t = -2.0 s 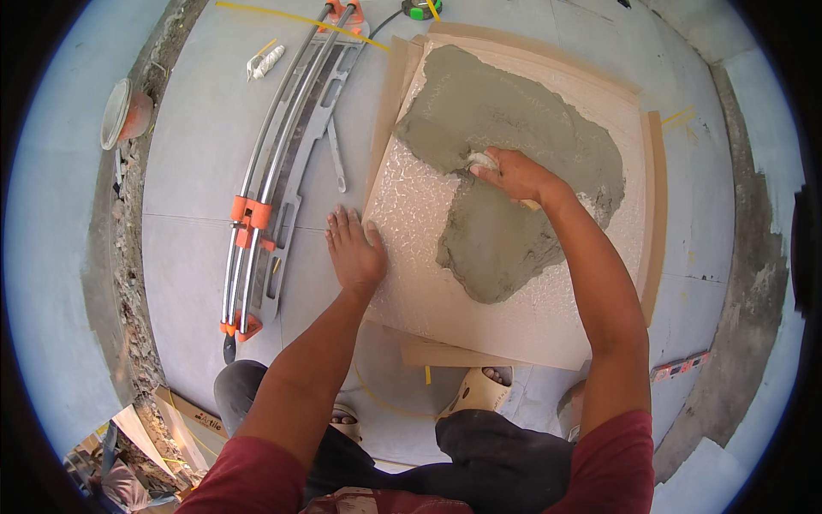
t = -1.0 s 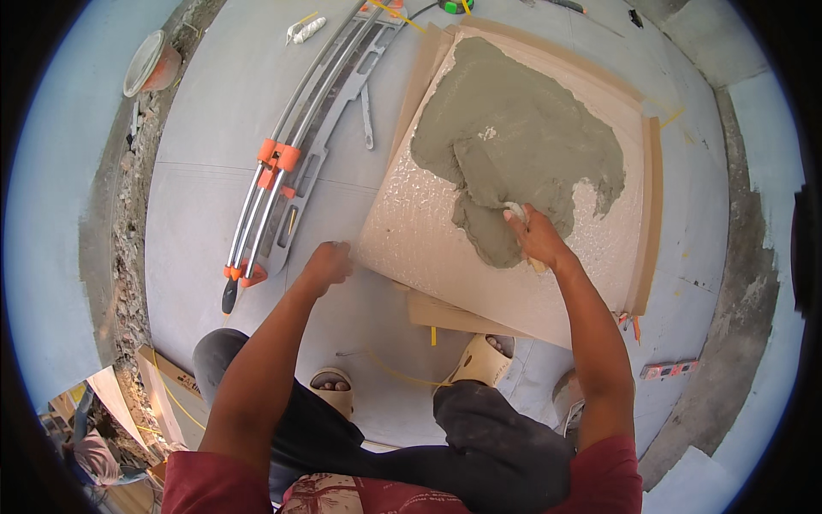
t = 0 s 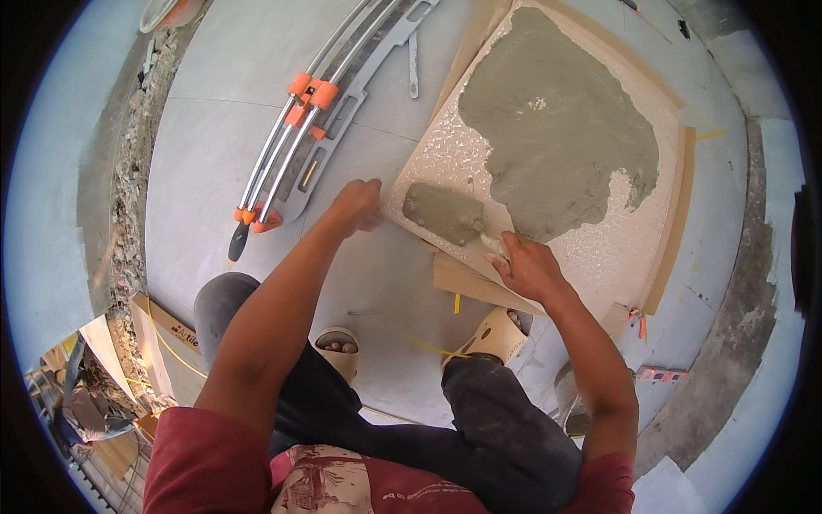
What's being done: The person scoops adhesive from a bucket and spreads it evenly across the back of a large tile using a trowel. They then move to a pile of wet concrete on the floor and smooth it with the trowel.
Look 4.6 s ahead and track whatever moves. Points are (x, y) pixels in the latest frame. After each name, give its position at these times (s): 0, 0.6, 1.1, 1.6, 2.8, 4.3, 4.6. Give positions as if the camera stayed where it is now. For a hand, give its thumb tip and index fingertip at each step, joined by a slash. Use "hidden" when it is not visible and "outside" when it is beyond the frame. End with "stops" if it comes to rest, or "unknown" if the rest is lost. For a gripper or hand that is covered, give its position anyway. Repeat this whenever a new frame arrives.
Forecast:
trowel with wooden handle: (470, 231) (529, 169) (499, 239) (500, 213) (498, 255) (551, 237) (565, 245)
right hand: (496, 257)/(509, 245) (535, 181)/(549, 183) (526, 271)/(536, 249) (506, 249)/(519, 228) (522, 285)/(532, 263) (559, 274)/(571, 258) (562, 273)/(576, 262)

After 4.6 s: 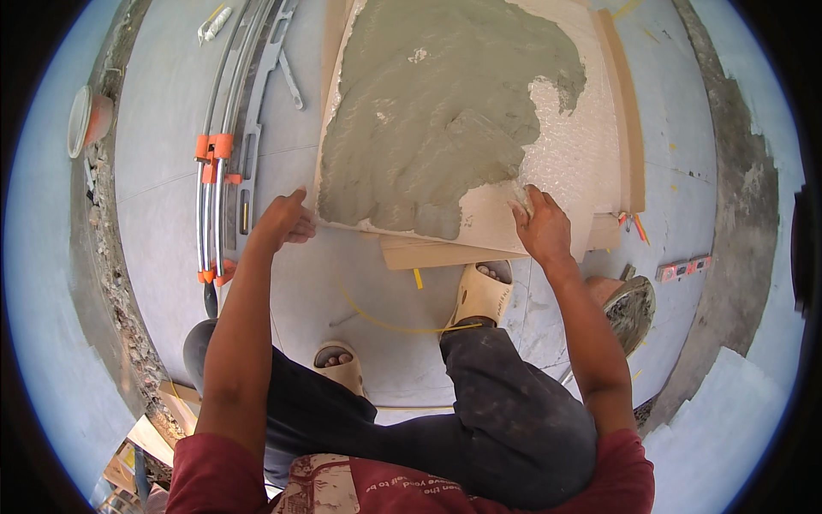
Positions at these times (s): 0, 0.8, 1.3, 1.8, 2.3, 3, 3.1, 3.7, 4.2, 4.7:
trowel with wooden handle: (509, 177) (559, 145) (434, 25) (466, 17) (558, 58) (591, 81) (589, 94) (525, 93) (582, 77) (591, 82)
left hand: (304, 187)/(310, 218) (306, 215)/(272, 171) (302, 222)/(266, 182) (300, 220)/(269, 181) (301, 220)/(265, 179) stops
right hand: (516, 206)/(529, 189) (569, 177)/(580, 166) (433, 47)/(448, 39) (463, 31)/(475, 32) (555, 69)/(563, 76) (591, 92)/(595, 102) (590, 106)/(594, 116) (535, 95)/(527, 110) (586, 84)/(577, 101) (590, 86)/(597, 97)

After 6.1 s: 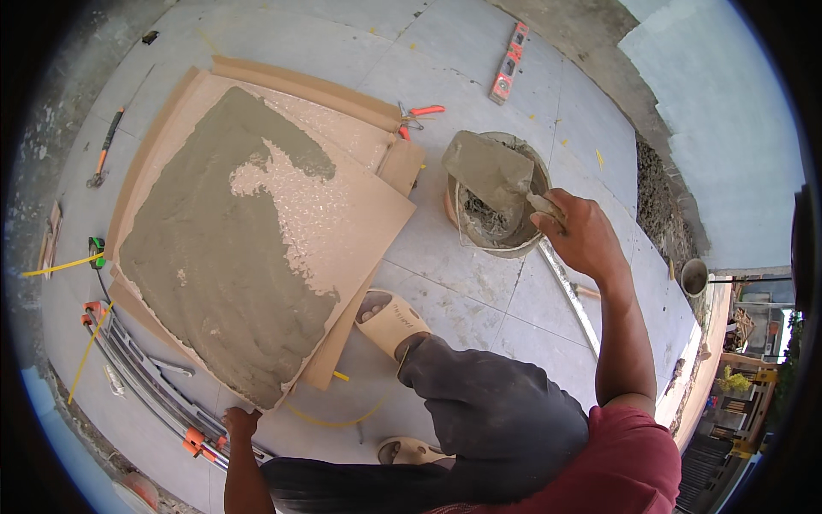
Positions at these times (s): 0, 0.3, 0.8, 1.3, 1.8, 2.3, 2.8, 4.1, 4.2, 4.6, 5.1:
trowel with wooden handle: (514, 188) (532, 203) (508, 199) (536, 200) (369, 227) (349, 215) (326, 205) (374, 205) (383, 223) (421, 255) (285, 256)
right hand: (540, 218)/(551, 209) (546, 219)/(558, 216) (524, 215)/(536, 215) (558, 227)/(554, 232) (413, 258)/(403, 233) (398, 239)/(385, 215) (357, 209)/(355, 190) (387, 215)/(406, 213) (399, 238)/(417, 236) (432, 272)/(447, 274) (301, 262)/(314, 252)

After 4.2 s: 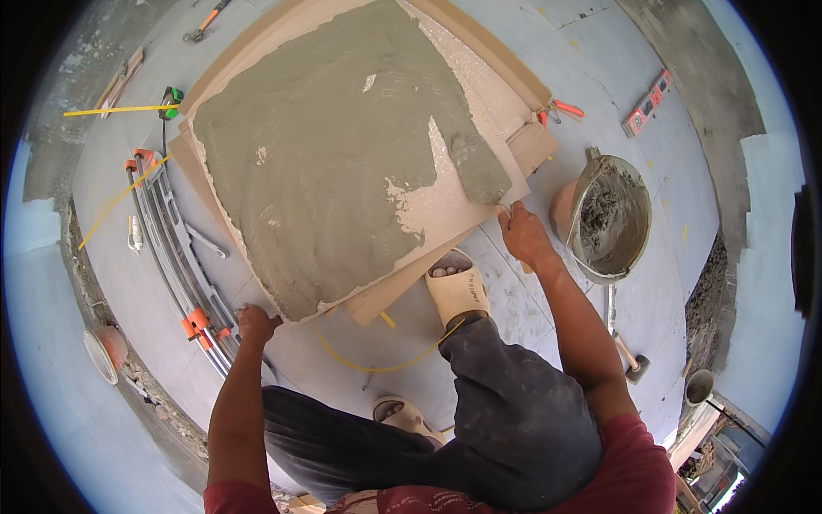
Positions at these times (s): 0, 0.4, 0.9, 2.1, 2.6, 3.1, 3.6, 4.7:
trowel with wooden handle: (489, 189) (510, 236) (383, 177) (394, 232) (477, 179) (466, 119) (491, 206) (507, 245)
right hand: (500, 211)/(514, 217) (515, 257)/(525, 265) (400, 190)/(413, 186) (423, 237)/(415, 240) (488, 201)/(491, 196) (466, 137)/(471, 141) (497, 232)/(501, 233) (528, 273)/(536, 256)

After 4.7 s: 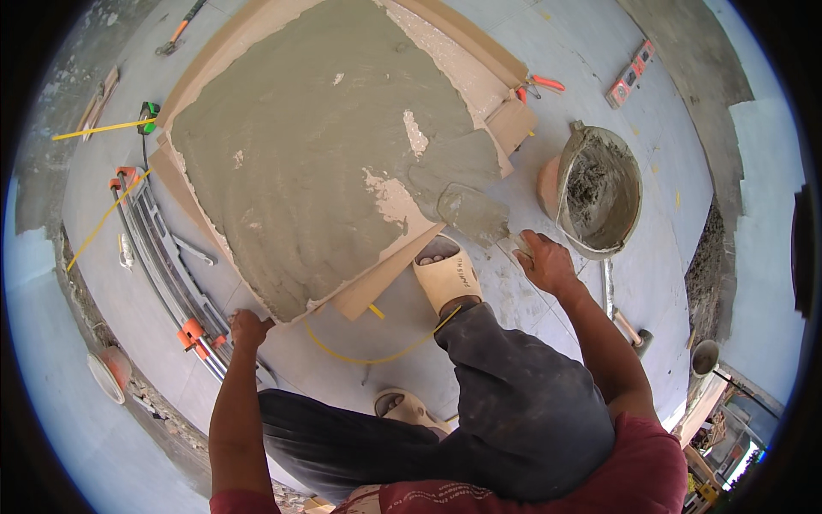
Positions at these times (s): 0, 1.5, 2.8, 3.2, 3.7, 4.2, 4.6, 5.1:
trowel with wooden handle: (495, 227) (445, 200) (427, 157) (453, 183) (459, 132) (406, 221) (384, 123) (377, 107)
right hand: (518, 254)/(526, 236) (463, 226)/(472, 214) (470, 165)/(457, 147) (492, 176)/(477, 160) (486, 145)/(487, 125) (437, 223)/(435, 210) (411, 138)/(413, 123) (386, 115)/(397, 125)

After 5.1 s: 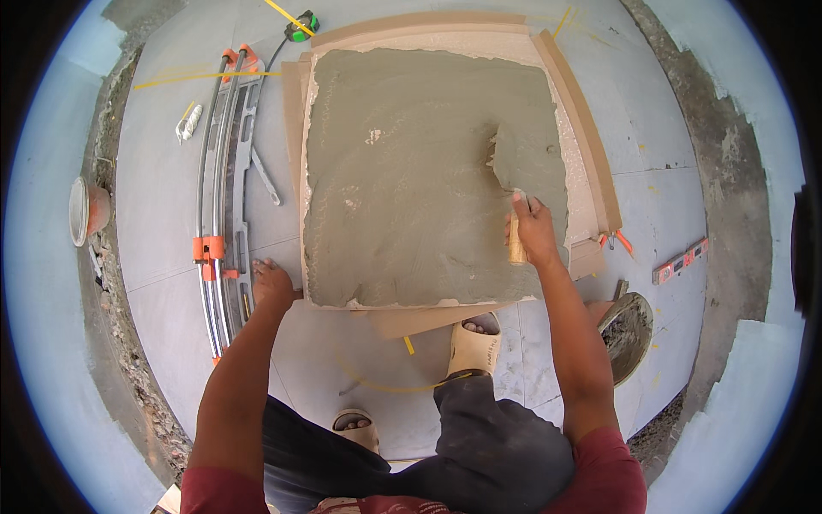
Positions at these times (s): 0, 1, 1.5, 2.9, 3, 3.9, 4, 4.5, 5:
trowel with wooden handle: (512, 184) (506, 161) (385, 199) (353, 79) (349, 82) (360, 195) (363, 216) (385, 249) (407, 250)
left hand: (298, 296)/(264, 257) (294, 294)/(264, 258) (282, 286)/(265, 261) (290, 289)/(271, 265) (293, 292)/(271, 265) (302, 300)/(267, 264) (298, 292)/(270, 261) (289, 285)/(271, 257) (293, 295)/(263, 259)
right hand: (516, 196)/(516, 207) (507, 172)/(512, 185) (402, 210)/(417, 203) (359, 80)/(371, 89) (355, 84)/(369, 91) (384, 206)/(392, 196) (389, 226)/(394, 214) (412, 261)/(412, 244) (443, 265)/(442, 246)

